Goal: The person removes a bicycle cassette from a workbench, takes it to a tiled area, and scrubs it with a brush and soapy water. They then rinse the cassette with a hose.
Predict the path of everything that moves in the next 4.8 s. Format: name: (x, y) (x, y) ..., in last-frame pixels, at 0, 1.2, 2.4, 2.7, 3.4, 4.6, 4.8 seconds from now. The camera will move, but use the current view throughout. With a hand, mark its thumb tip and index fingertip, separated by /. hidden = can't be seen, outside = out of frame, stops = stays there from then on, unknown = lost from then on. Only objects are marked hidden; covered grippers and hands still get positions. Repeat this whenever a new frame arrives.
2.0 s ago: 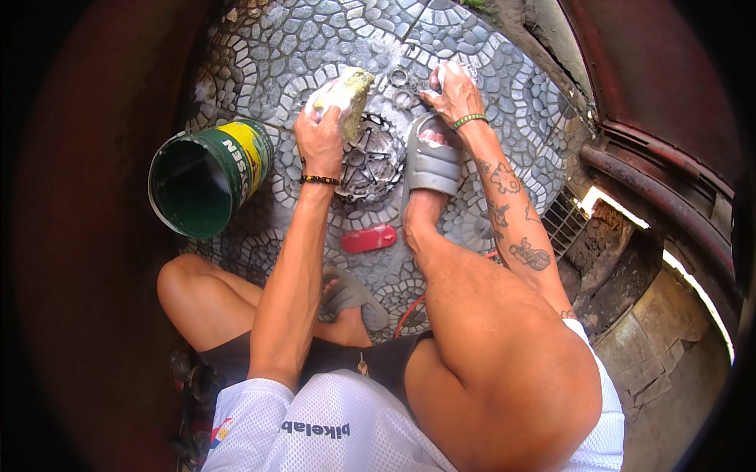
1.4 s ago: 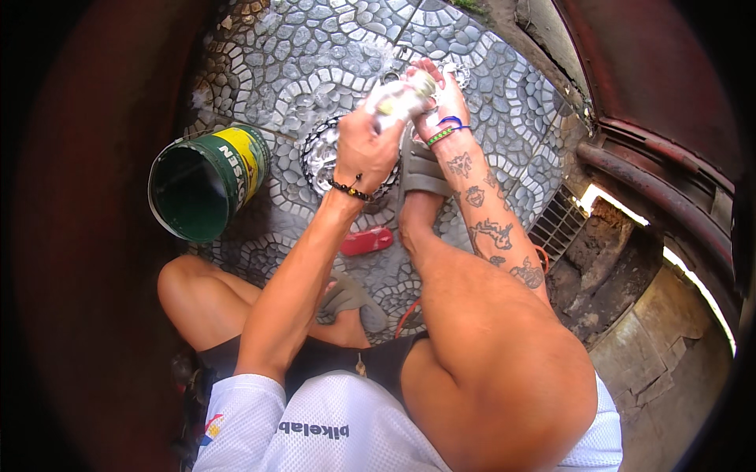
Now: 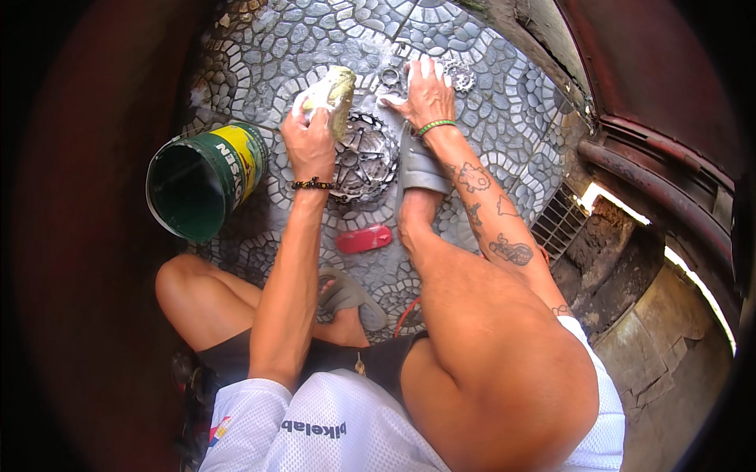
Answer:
soapy yellow-green sponge: (330, 98) (358, 83) (326, 101) (363, 82) (362, 82) (251, 117) (166, 180)
thin metal spacer ring: hidden (389, 83) (388, 92) (388, 95) (388, 90) (456, 74) (465, 73)
left hand: (321, 109)/(325, 91) (351, 90)/(348, 68) (308, 107)/(309, 91) (370, 112)/(368, 84) (351, 94)/(347, 72) (249, 145)/(239, 104) (171, 191)/(156, 163)
right hand: (388, 87)/(411, 71) (395, 75)/(394, 66) (392, 92)/(394, 70) (381, 80)/(382, 74) (383, 79)/(380, 70) (437, 77)/(424, 68) (463, 68)/(462, 61)

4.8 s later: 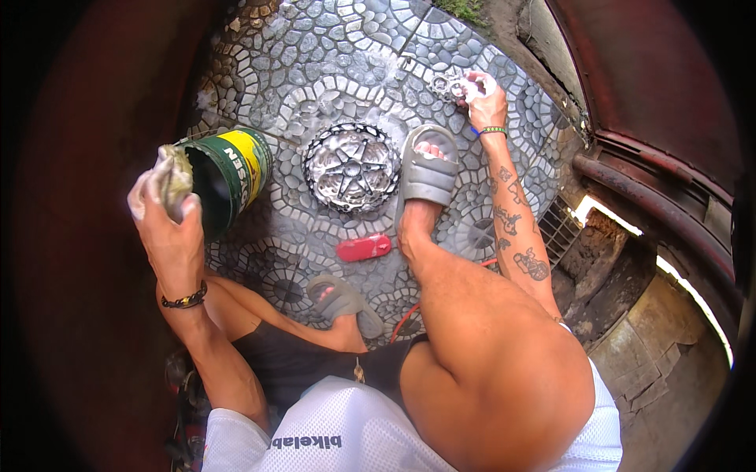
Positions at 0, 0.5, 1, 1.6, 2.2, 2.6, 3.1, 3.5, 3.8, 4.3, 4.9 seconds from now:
soapy yellow-green sponge: (172, 179) (211, 180) (211, 180) (211, 180) (211, 180) (211, 180) (211, 180) (211, 180) (211, 180) hidden hidden
large bicycle cassette: (351, 168) (351, 168) (351, 168) (351, 168) (351, 168) (351, 168) (351, 168) (351, 168) (351, 168) (351, 168) (338, 131)
bunch of small sprockets: (450, 87) (450, 88) (453, 92) (457, 95) (445, 105) (439, 104) (434, 105) (429, 103) (409, 93) hidden hidden
left hand: (181, 191)/(167, 161) (415, 87)/(409, 80) (428, 94)/(427, 90) (405, 130)/(397, 130) (413, 117)/(409, 110) (417, 118)/(417, 109) (418, 114)/(420, 100) (419, 116)/(395, 79) (406, 106)/(406, 81) (333, 98)/(351, 77) (337, 159)/(330, 146)
right hand: (467, 84)/(467, 77) (443, 94)/(443, 81) (435, 94)/(444, 86) (465, 99)/(481, 88) (449, 117)/(468, 103) (441, 112)/(463, 91) (434, 113)/(443, 96) (428, 117)/(429, 92) (415, 106)/(413, 83) (476, 126)/(467, 123) (428, 380)/(432, 377)

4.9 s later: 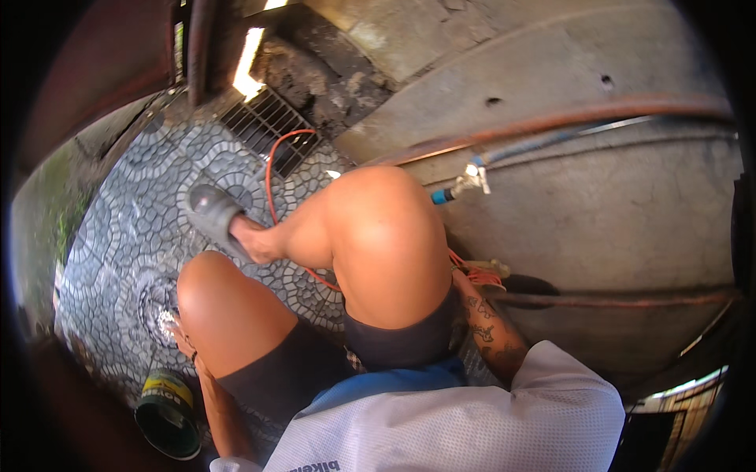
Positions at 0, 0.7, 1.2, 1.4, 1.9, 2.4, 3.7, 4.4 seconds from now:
large bicycle cassette: (163, 312) (166, 315) (154, 309) (147, 270) (144, 225) (133, 168) (134, 182) (140, 188)
orange garden hose: (269, 177) (269, 177) (269, 177) (276, 184) (309, 165) (183, 134) (170, 184) (170, 174)
left hand: (185, 315)/(181, 317) (198, 310)/(168, 317) (131, 320)/(143, 309) (134, 300)/(143, 294) (123, 216)/(135, 224) (120, 155)/(135, 160) (115, 180)/(132, 185) (134, 188)/(143, 187)
right hand: (411, 261)/(409, 256) (480, 176)/(486, 169) (395, 140)/(391, 126) (274, 161)/(292, 148) (301, 120)/(304, 116) (182, 134)/(164, 133) (167, 190)/(161, 184) (166, 177)/(156, 171)

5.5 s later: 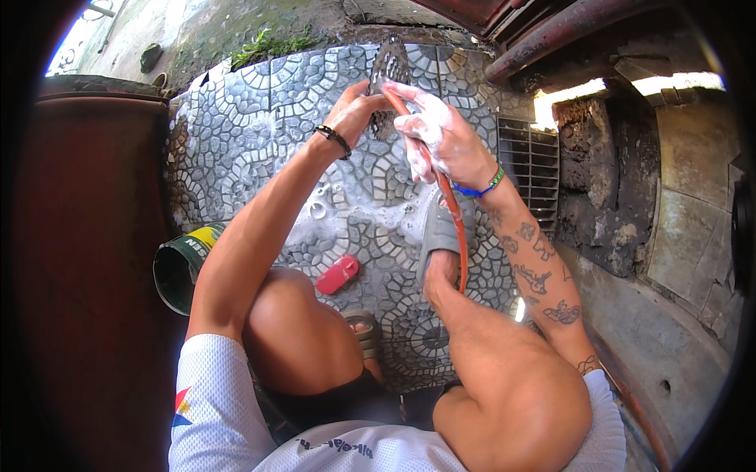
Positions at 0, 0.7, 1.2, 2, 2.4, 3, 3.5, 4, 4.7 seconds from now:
large bicycle cassette: (389, 83) (363, 84) (363, 69) (383, 80) (389, 88) (392, 89) (394, 90) (395, 78) (385, 70)
orange garden hose: (431, 159) (436, 180) (427, 194) (439, 184) (446, 171) (463, 160) (441, 185) (430, 192) (449, 186)
left hand: (384, 96)/(387, 93) (342, 64)/(359, 70) (337, 64)/(351, 65) (348, 82)/(363, 83) (379, 104)/(376, 96) (385, 104)/(378, 98) (392, 82)/(399, 91) (363, 64)/(381, 65) (339, 62)/(358, 59)
right hand: (402, 116)/(385, 94) (404, 142)/(397, 121) (409, 154)/(402, 132) (422, 143)/(410, 120) (437, 128)/(426, 104) (456, 115)/(452, 92) (420, 140)/(415, 115) (415, 153)/(407, 124) (438, 147)/(433, 121)

